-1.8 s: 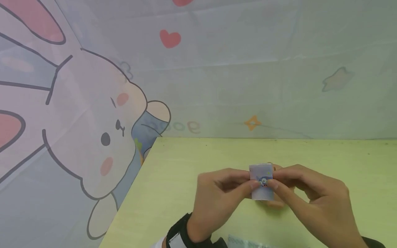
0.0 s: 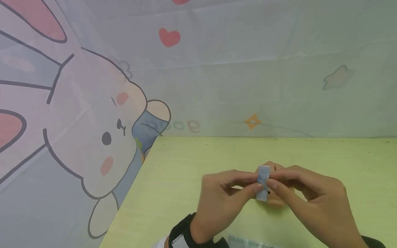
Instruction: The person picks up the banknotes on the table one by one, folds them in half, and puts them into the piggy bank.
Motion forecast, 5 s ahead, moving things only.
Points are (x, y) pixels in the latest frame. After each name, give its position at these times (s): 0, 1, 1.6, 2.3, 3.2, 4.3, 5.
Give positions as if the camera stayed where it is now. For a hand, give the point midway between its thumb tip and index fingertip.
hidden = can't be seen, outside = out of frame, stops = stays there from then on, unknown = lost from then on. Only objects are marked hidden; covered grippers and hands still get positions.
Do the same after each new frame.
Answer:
blue-purple banknote: (263, 183) (284, 170) (283, 163) (275, 167) hidden hidden hidden
left hand: (262, 178) (264, 169) (267, 176) (268, 176) (267, 175) (249, 224) (243, 227)
right hand: (271, 179) (276, 168) (279, 158) (269, 164) (274, 167) unknown

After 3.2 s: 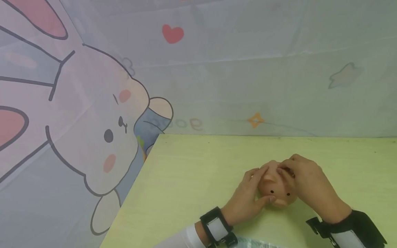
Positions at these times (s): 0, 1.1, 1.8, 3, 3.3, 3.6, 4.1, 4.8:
green 50 banknote: (257, 244) (257, 244) (257, 242) (265, 169) (265, 170) (262, 172) (273, 184) hidden
left hand: (270, 175) (252, 224) (245, 227) (258, 167) (261, 168) (262, 168) (263, 172) unknown

